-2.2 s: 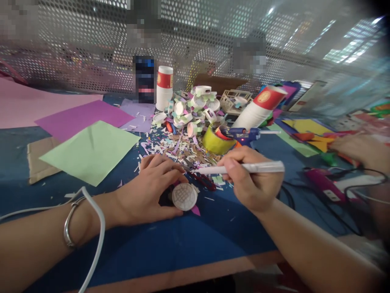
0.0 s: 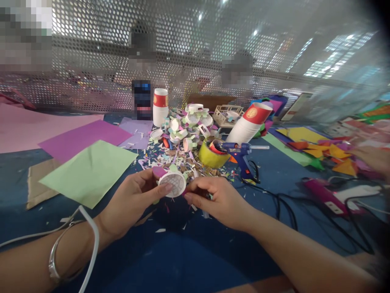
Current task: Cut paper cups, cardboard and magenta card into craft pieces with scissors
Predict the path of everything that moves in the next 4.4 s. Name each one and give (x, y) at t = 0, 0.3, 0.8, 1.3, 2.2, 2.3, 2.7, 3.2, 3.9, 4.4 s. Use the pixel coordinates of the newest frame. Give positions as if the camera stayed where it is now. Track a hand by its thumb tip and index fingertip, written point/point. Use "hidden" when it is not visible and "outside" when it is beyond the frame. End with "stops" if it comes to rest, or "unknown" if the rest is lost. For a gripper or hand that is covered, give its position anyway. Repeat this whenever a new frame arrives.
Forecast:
paper cup turtle craft: (172, 185) (173, 188) (174, 190) (163, 168) (157, 134) (157, 132) hidden hidden hidden (158, 134)
paper cup turtle craft: hidden hidden hidden hidden hidden hidden hidden hidden (197, 101) (182, 164)
left hand: (174, 184)/(173, 180) (178, 187)/(174, 186) (178, 191)/(174, 190) (165, 169)/(160, 169) (156, 131)/(153, 132) (154, 130)/(152, 131) (177, 123)/(173, 119) (179, 119)/(175, 112) (193, 108)/(194, 107) (177, 171)/(178, 172)
right hand: (185, 195)/(187, 201) (186, 198)/(189, 204) (188, 199)/(192, 205) (188, 195)/(193, 203) (189, 206)/(194, 211) (188, 206)/(192, 211) (188, 206)/(192, 211) (188, 207)/(193, 212) (189, 206)/(191, 210) (191, 199)/(197, 204)

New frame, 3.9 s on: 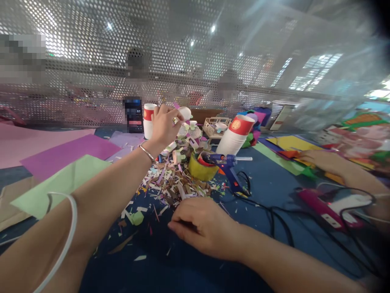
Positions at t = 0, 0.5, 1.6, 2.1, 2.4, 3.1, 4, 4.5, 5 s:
white pen: hidden (179, 193) (185, 209) (184, 208) (186, 204) (171, 234) (164, 240) (169, 250) (165, 227)
paper cup turtle craft: (183, 115) (165, 178) (153, 233) stops
left hand: (179, 122)/(181, 121) (158, 186)/(160, 187) (151, 251)/(144, 232) (154, 248)/(147, 230) (156, 249)/(153, 219) (156, 253)/(155, 220) (157, 255)/(156, 220) stops
right hand: (170, 226)/(175, 230) (174, 217)/(181, 223) (193, 207)/(183, 206) (192, 211)/(188, 212) (192, 206)/(187, 204) (176, 233)/(171, 232) (169, 240)/(161, 243) (173, 240)/(166, 247) (165, 222)/(171, 233)

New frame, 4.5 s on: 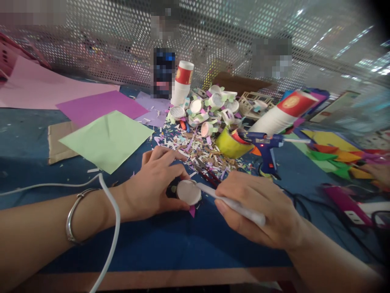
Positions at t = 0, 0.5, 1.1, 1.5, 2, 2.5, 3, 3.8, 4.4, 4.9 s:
white pen: (232, 204) (227, 185) (211, 176) (213, 178) (223, 171) (226, 180) (223, 182) (226, 187) (229, 191) (235, 187)
right hand: (221, 198)/(218, 202) (217, 182)/(222, 192) (204, 170)/(207, 180) (206, 169)/(208, 179) (214, 163)/(217, 175) (217, 173)/(214, 181) (213, 176)/(212, 182) (215, 180)/(213, 187) (220, 182)/(217, 193) (225, 179)/(224, 192)

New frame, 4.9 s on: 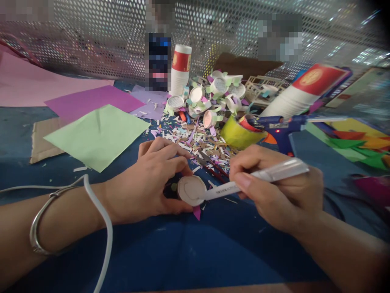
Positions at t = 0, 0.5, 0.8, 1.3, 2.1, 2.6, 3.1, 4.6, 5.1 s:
white pen: (254, 180) (256, 171) (251, 171) (244, 176) (260, 180) (252, 182) (244, 180) (245, 175) (243, 185)
right hand: (237, 171)/(237, 188) (235, 163)/(236, 176) (233, 164)/(230, 175) (227, 168)/(223, 179) (239, 170)/(236, 181) (233, 172)/(231, 186) (230, 172)/(225, 182) (230, 168)/(227, 178) (228, 174)/(225, 187)

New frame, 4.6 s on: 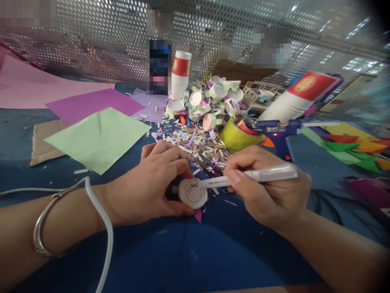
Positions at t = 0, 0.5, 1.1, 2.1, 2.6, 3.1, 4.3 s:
white pen: (245, 177) (243, 187) (250, 173) (248, 186) (251, 177) hidden (257, 181)
right hand: (230, 171)/(227, 180) (228, 176)/(225, 189) (235, 166)/(233, 178) (231, 177)/(230, 191) (231, 170)/(232, 181) unknown

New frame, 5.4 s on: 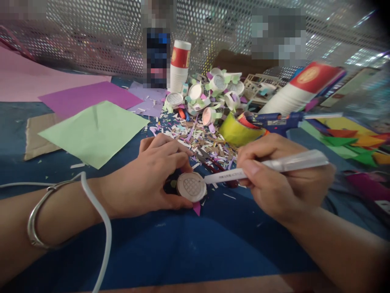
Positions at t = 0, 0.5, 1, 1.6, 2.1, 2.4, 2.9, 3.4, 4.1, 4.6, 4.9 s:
white pen: hidden (250, 169) (253, 176) (242, 176) (248, 179) (242, 182) (240, 179) (247, 179) (242, 167) (245, 162) (252, 164)

